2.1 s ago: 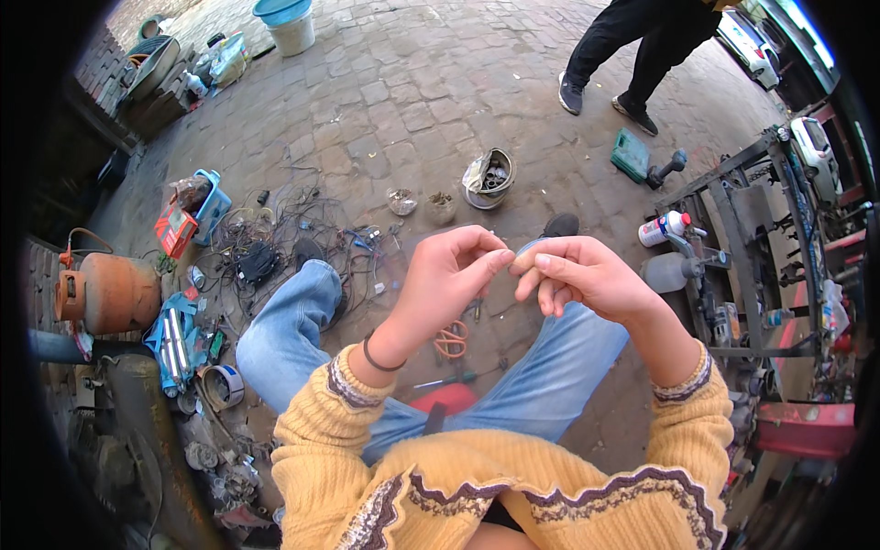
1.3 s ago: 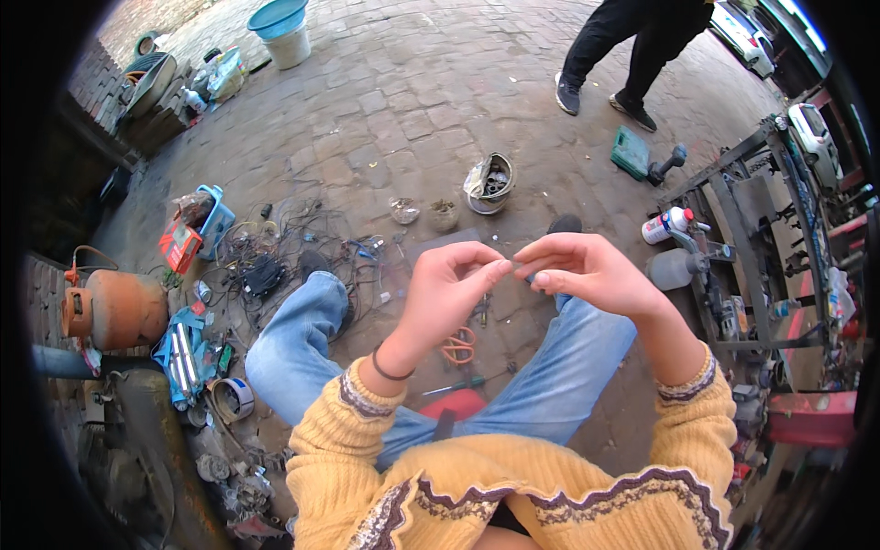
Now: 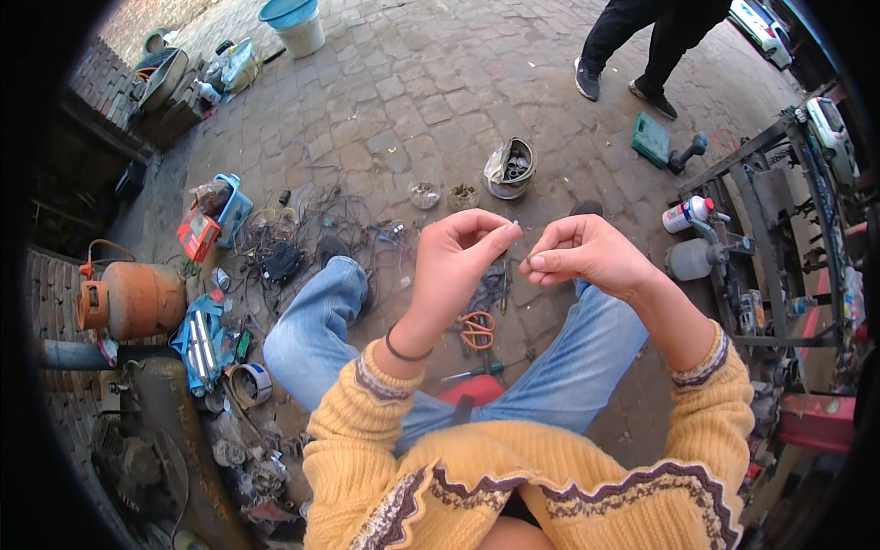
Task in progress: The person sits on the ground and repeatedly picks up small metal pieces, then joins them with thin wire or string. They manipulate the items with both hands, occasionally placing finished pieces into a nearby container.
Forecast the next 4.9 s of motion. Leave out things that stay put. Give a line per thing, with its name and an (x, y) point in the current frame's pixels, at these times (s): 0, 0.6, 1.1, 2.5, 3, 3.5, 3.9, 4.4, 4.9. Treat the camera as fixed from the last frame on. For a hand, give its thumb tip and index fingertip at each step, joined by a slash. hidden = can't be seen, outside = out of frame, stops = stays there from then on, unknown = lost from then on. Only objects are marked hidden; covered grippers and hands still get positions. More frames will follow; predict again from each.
small brass piece: (517, 225) (479, 260) hidden (223, 228) (226, 230) (222, 238) (231, 234) (240, 233) (251, 230)
left hand: (511, 231)/(512, 232) (466, 268)/(473, 268) (435, 369)/(435, 342) (220, 233)/(227, 225) (224, 236)/(231, 228) (221, 246)/(225, 235) (230, 242)/(235, 231) (236, 238)/(245, 229) (249, 236)/(257, 227)
right hand: (535, 259)/(534, 263) (550, 269)/(548, 273) (502, 371)/(501, 367) (472, 354)/(469, 368) (456, 325)/(456, 322) (463, 313)/(462, 305) (463, 323)/(461, 310) (455, 322)/(457, 312) (454, 334)/(457, 331)

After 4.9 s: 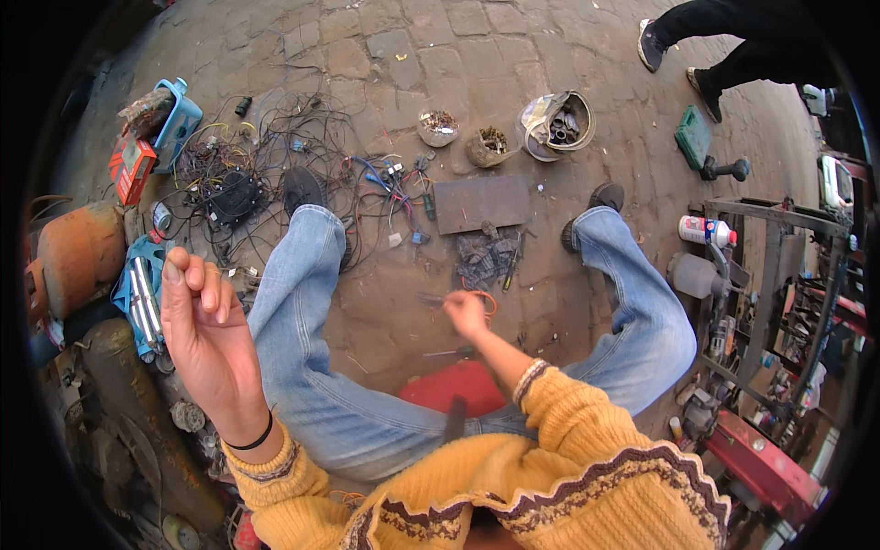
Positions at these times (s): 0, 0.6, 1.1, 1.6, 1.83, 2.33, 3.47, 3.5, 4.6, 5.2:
small brass piece: (172, 260) (192, 248) (450, 227) (537, 216) (535, 209) (518, 204) (535, 199) (537, 198) (541, 211) (543, 213)
short thin wire strand: hidden hidden (531, 240) (543, 219) (543, 211) (545, 202) (537, 204) (538, 204) (546, 208) (547, 209)
left hand: (170, 274)/(181, 249) (188, 256)/(205, 239) (438, 237)/(452, 239) (531, 222)/(538, 217) (528, 217)/(534, 210) (514, 209)/(520, 211) (529, 205)/(534, 198) (528, 203)/(536, 197) (537, 219)/(545, 214) (540, 223)/(546, 220)
right hand: (443, 304)/(446, 300) (479, 253)/(475, 256) (536, 231)/(535, 237) (551, 227)/(560, 231) (550, 221)/(556, 222) (580, 202)/(568, 201) (534, 224)/(533, 217) (537, 220)/(537, 212) (557, 219)/(548, 206) (560, 221)/(552, 210)

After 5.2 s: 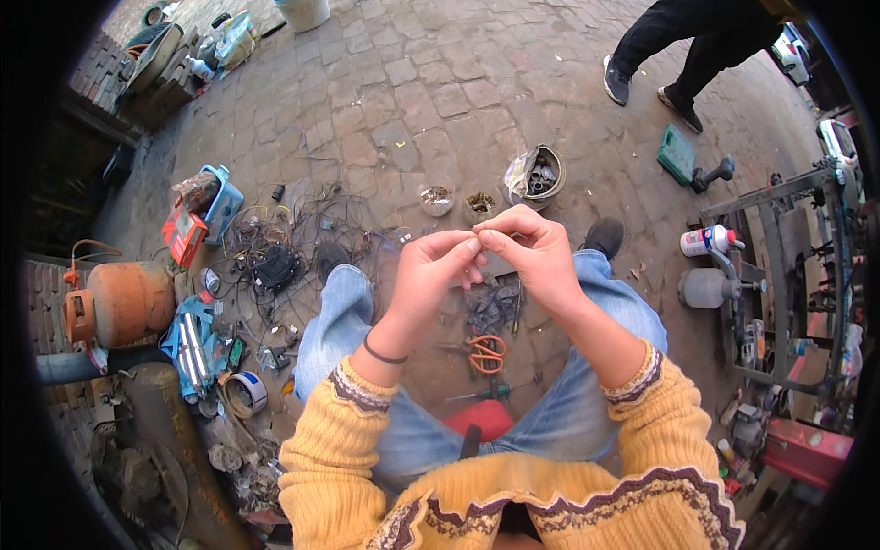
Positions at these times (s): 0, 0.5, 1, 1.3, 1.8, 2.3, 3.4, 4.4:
left hand: (473, 243)/(483, 242) (471, 244)/(481, 245) (473, 246)/(485, 249) (471, 245)/(480, 250) (476, 247)/(485, 249) (471, 242)/(479, 244) (468, 239)/(481, 222) (456, 249)/(463, 249)

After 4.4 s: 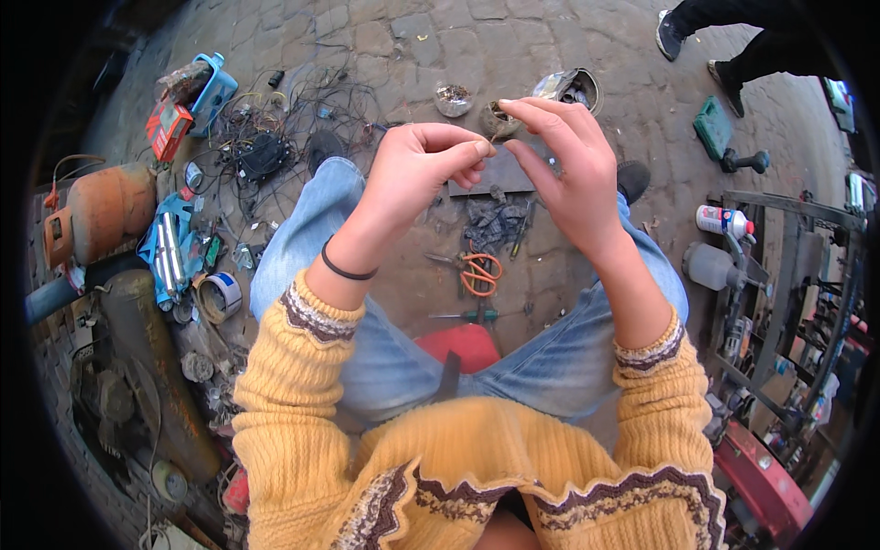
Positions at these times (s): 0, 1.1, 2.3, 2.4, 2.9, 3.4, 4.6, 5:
left hand: (482, 147)/(489, 150) (491, 144)/(499, 143) (481, 127)/(489, 127) (482, 129)/(490, 128) (489, 135)/(492, 132) (496, 145)/(499, 145) (490, 147)/(505, 146) (485, 141)/(489, 142)
right hand: (523, 143)/(514, 110) (519, 136)/(512, 133) (505, 131)/(504, 134) (506, 130)/(505, 133) (506, 128)/(502, 128) (528, 119)/(514, 119) (510, 140)/(497, 137) (501, 151)/(499, 128)

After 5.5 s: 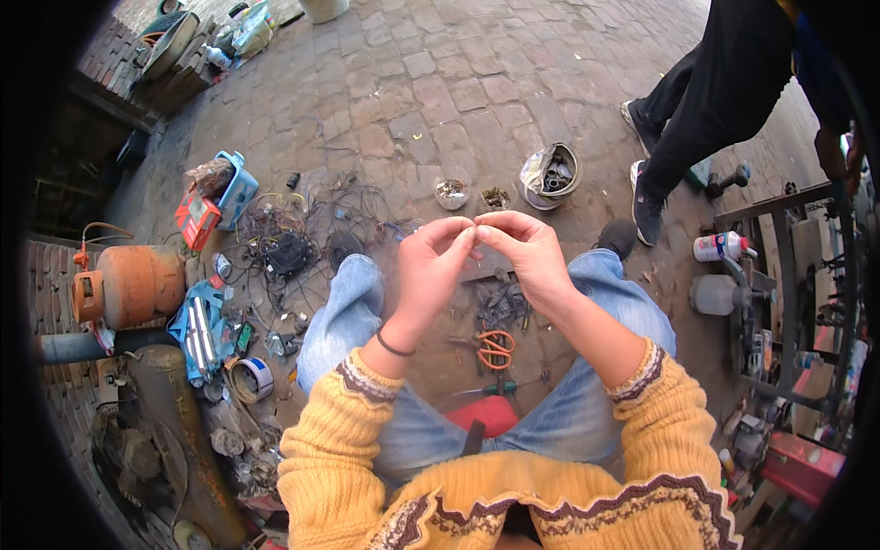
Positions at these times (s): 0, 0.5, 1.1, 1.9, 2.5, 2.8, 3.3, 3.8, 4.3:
small brass piece: (474, 227) (466, 223) (322, 230) (376, 247) (415, 259) (467, 259) (484, 254) (493, 251) (497, 260)
thin wire strand: hidden hidden hidden hidden (450, 249) (471, 261) (487, 256) (497, 250) (500, 258)
left hand: (471, 233)/(476, 227) (462, 229)/(467, 225) (326, 237)/(335, 230) (268, 317)/(298, 355) (409, 264)/(411, 259) (455, 265)/(461, 257) (474, 258)/(478, 249) (486, 257)/(486, 248) (496, 267)/(497, 261)
right hand: (481, 232)/(477, 224) (473, 239)/(464, 231) (444, 389)/(441, 388) (476, 252)/(479, 254) (457, 256)/(455, 260) (470, 265)/(469, 272) (479, 263)/(481, 270) (501, 259)/(500, 241) (504, 264)/(497, 249)

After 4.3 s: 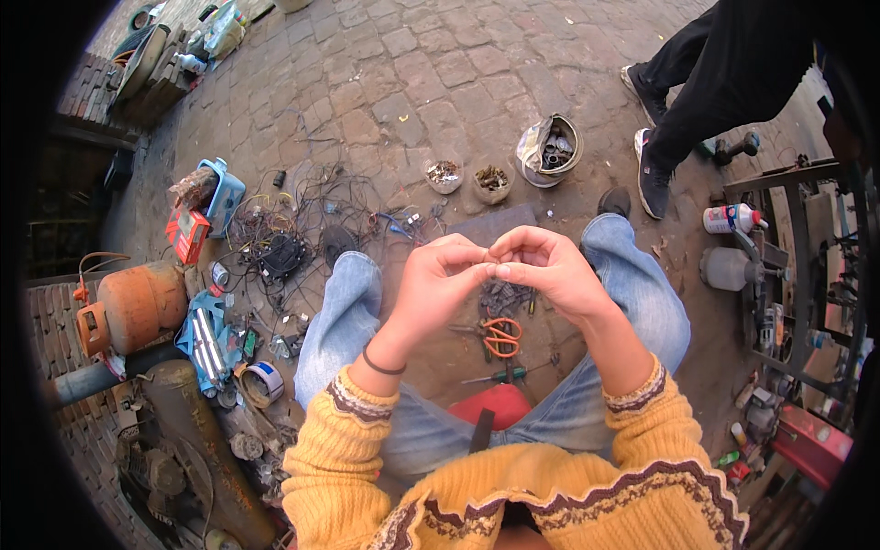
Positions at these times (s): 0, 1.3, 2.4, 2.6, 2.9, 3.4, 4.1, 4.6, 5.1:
small brass piece: (492, 263) (492, 281) (492, 261) (489, 260) (496, 263) (496, 243) (462, 214) (433, 228) (329, 274)
thin wire strand: (495, 261) (495, 280) (504, 262) (505, 258) (506, 252) (507, 242) (485, 260) hidden hidden
left hand: (491, 272)/(492, 263) (490, 290)/(489, 279) (489, 260)/(493, 259) (488, 261)/(494, 261) (491, 262)/(497, 263) (489, 245)/(494, 242) (453, 214)/(459, 212) (423, 229)/(433, 227) (322, 278)/(329, 273)
right hand: (499, 270)/(492, 252) (496, 290)/(487, 257) (520, 250)/(518, 222) (504, 269)/(497, 249) (512, 265)/(513, 255) (521, 248)/(534, 240) (492, 274)/(488, 276) (430, 252)/(416, 251) (420, 314)/(412, 302)

